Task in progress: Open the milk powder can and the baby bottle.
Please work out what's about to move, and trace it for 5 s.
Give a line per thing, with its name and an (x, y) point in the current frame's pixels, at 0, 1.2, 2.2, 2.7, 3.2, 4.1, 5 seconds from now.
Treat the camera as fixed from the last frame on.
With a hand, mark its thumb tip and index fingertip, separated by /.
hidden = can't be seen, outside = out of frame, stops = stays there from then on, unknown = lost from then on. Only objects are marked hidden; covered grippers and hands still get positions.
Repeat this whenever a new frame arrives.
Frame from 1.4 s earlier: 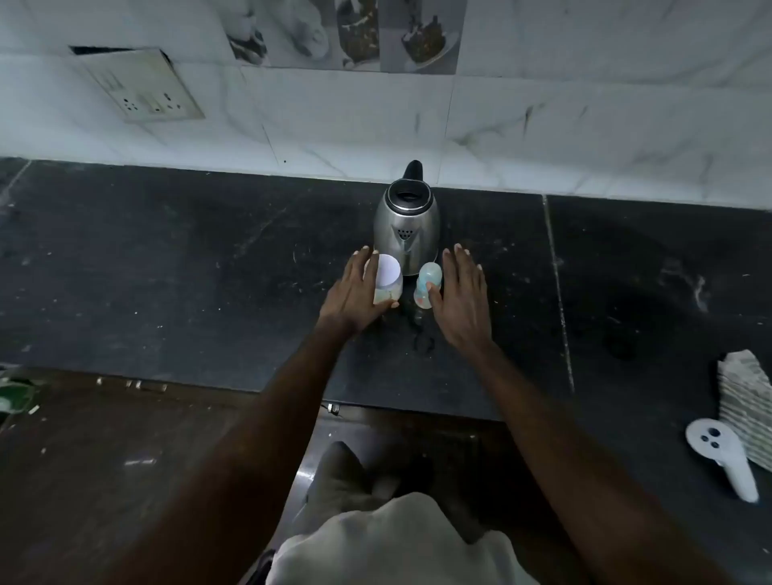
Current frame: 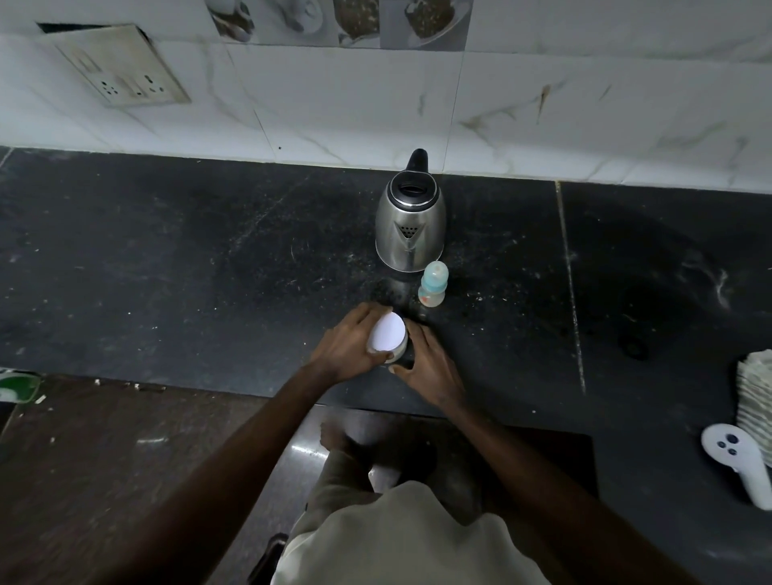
milk powder jar: (391, 346) (378, 352) (381, 345) (378, 338) (373, 336) stops
lavender jar lid: (387, 332) (376, 335) (379, 332) (373, 308) (328, 320) (330, 332) (330, 332)
clear baby bottle: (431, 294) (431, 294) (431, 294) (431, 294) (431, 294) (432, 333) (434, 346)
clear bottle cap: (435, 270) (435, 270) (435, 270) (435, 270) (435, 270) (438, 314) (440, 331)
teal bottle ring with nipple: (434, 282) (434, 282) (434, 282) (434, 282) (434, 282) (435, 324) (438, 338)
left hand: (390, 356)/(387, 307) (370, 360)/(388, 317) (378, 353)/(382, 309) (392, 314)/(352, 303) (346, 334)/(319, 319) (430, 353)/(428, 314) (448, 349)/(439, 341)
right hand: (390, 370)/(405, 319) (361, 373)/(391, 323) (361, 350)/(390, 325) (356, 349)/(391, 323) (433, 348)/(460, 307) (437, 338)/(440, 306) (432, 350)/(442, 320)

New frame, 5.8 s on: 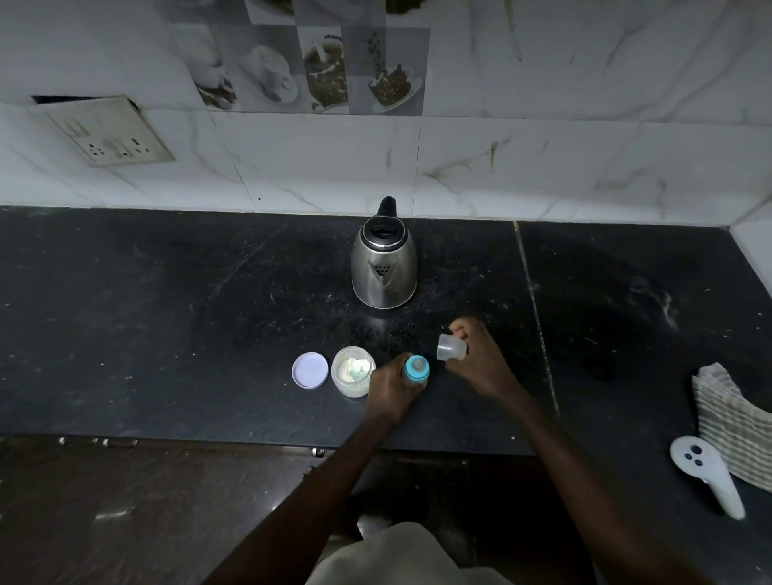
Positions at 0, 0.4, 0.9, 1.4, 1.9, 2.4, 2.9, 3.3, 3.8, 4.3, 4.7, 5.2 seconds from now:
clear bottle cap: (451, 347) (452, 368) (445, 372) stops
teal bottle ring with nipple: (416, 367) (417, 367) (417, 367) (412, 366) (413, 367) (413, 363) (411, 370) (465, 338) (475, 364) (471, 377) stops
left hand: (424, 379)/(419, 364) (426, 377)/(419, 362) (424, 378)/(419, 362) (417, 379)/(417, 363) (426, 383)/(416, 360) (424, 379)/(416, 362) (419, 383)/(411, 369) (425, 380)/(414, 356) (426, 379)/(415, 361) (425, 380)/(414, 359) (425, 380)/(416, 363) (417, 395)/(402, 346)
right hand: (449, 365)/(450, 333) (445, 385)/(452, 361) (448, 387)/(451, 344) (410, 392)/(419, 370) (421, 383)/(411, 358) (409, 374)/(415, 348) (417, 378)/(409, 364) (461, 355)/(460, 326) (468, 381)/(483, 353) (469, 393)/(472, 370) (472, 399)/(470, 372) (483, 383)/(482, 345)

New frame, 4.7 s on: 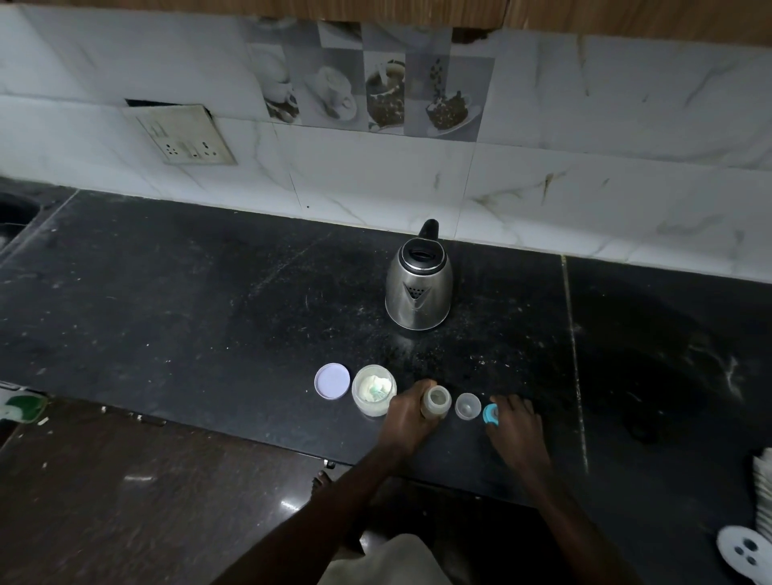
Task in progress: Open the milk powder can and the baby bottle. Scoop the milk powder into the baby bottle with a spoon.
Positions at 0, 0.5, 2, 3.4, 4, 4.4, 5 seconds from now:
left hand: (445, 411)/(438, 392) (435, 425)/(426, 372) (384, 410)/(376, 369) (383, 408)/(379, 366) stops
right hand: (493, 439)/(495, 409) (507, 424)/(511, 383) (373, 396)/(375, 386) (399, 390)/(395, 391) (400, 393)/(399, 393) (397, 386)/(395, 384) (396, 387)/(394, 391)

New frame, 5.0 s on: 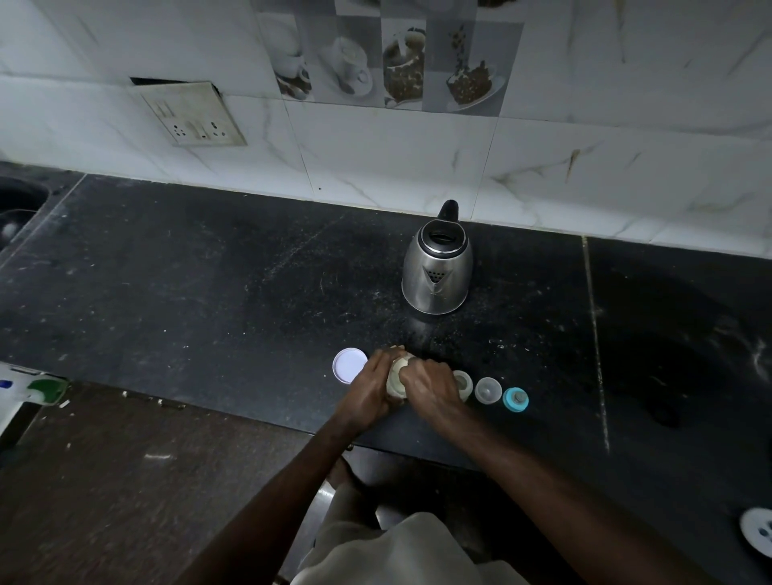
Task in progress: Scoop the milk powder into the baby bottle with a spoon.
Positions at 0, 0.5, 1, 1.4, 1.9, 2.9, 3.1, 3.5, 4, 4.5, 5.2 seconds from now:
milk powder jar: (398, 378) (401, 375) (403, 375) (406, 376) (406, 364) (396, 367) stops
small pale green scoop: hidden (409, 379) (410, 382) (412, 383) (443, 367) (473, 384) (473, 384) (471, 384) (467, 384) stops
left hand: (406, 394)/(405, 354) (400, 401)/(399, 354) (403, 397)/(401, 354) (404, 400)/(402, 355) (412, 395)/(400, 345) (463, 417)/(452, 357) (460, 406)/(444, 355) (457, 401)/(444, 352) (459, 403)/(448, 357) (459, 400)/(450, 362) (458, 403)/(451, 364)
right hand: (416, 373)/(414, 376) (424, 381)/(416, 384) (430, 393)/(427, 397) (435, 389)/(433, 398) (461, 383)/(459, 379) (490, 393)/(487, 392) (490, 393)/(486, 391) (490, 394)/(485, 394) (482, 392)/(479, 390) (479, 409)/(476, 396) (480, 414)/(478, 399)

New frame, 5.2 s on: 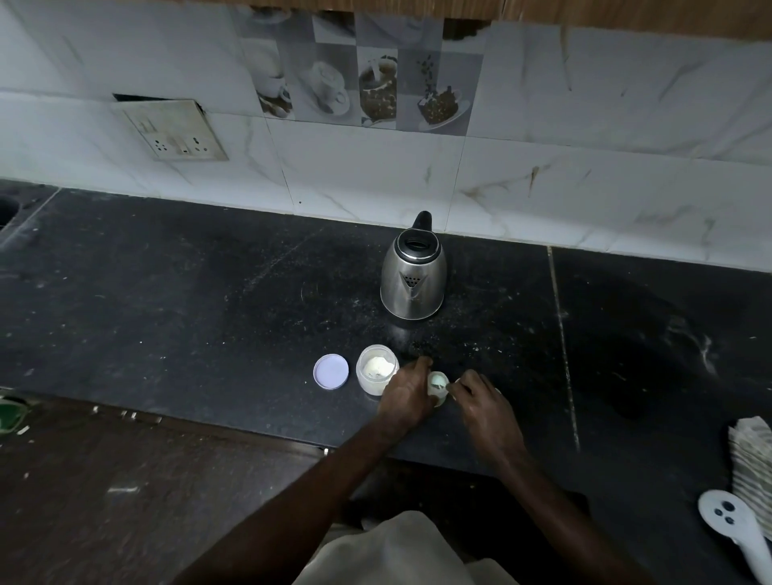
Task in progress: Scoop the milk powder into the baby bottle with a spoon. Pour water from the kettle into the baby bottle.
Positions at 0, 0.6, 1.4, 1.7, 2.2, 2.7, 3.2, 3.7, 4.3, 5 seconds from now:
small pale green scoop: (440, 385) (442, 384) (443, 357) (389, 351) (370, 366) stops
steel electric kettle: (414, 271) (414, 271) (414, 271) (414, 271) (414, 271) (414, 271) (413, 272) (414, 270) (415, 275) (446, 284)
left hand: (435, 402)/(428, 365) (436, 400)/(427, 368) (426, 402)/(417, 352) (404, 396)/(404, 391) (387, 416)/(388, 411) (408, 279)/(388, 265) (416, 237)/(407, 248) (425, 253)/(422, 251) (423, 280)/(421, 269) (449, 308)/(437, 277)
right hand: (456, 411)/(453, 395) (460, 415)/(456, 397) (461, 373)/(461, 365) (410, 357)/(403, 351) (382, 355)/(378, 358) (434, 273)/(430, 278) (429, 226)/(429, 253) (414, 210)/(419, 229) (411, 224)/(410, 234) (446, 237)/(447, 245)

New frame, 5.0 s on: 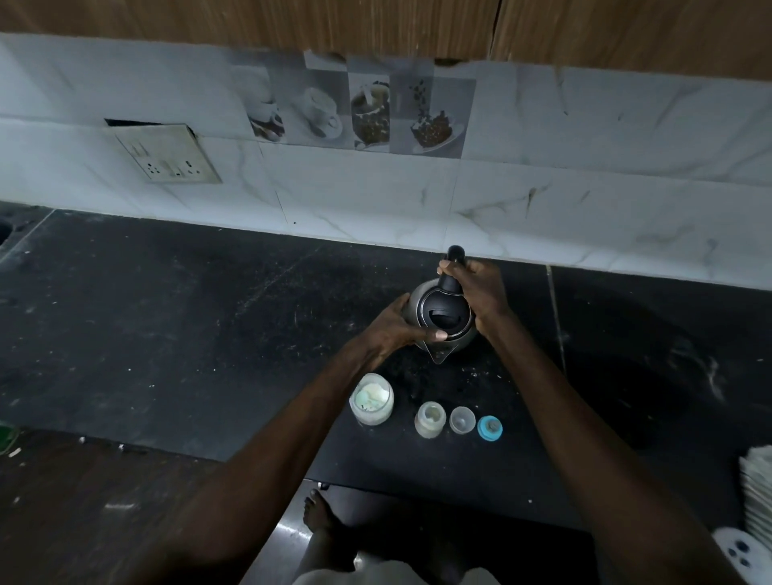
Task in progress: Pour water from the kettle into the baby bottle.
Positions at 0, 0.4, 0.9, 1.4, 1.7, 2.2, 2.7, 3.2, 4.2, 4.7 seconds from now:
steel electric kettle: (442, 312) (443, 332) (441, 339) (441, 343) (440, 345) (441, 343) (443, 338) (443, 336) stops
left hand: (444, 340)/(433, 305) (444, 370)/(431, 322) (443, 386)/(424, 328) (446, 397)/(417, 331) (444, 400)/(418, 333) (445, 400)/(419, 332) (447, 394)/(419, 328) (445, 392)/(420, 325) (448, 388)/(420, 324) (440, 359)/(427, 324)
right hand: (441, 266)/(442, 273) (445, 289)/(451, 303) (443, 302)/(451, 313) (445, 311)/(449, 316) (444, 314)/(450, 317) (445, 315)/(450, 316) (447, 309)/(451, 309) (447, 307)/(450, 306) (445, 304)/(449, 306) (441, 285)/(442, 292)

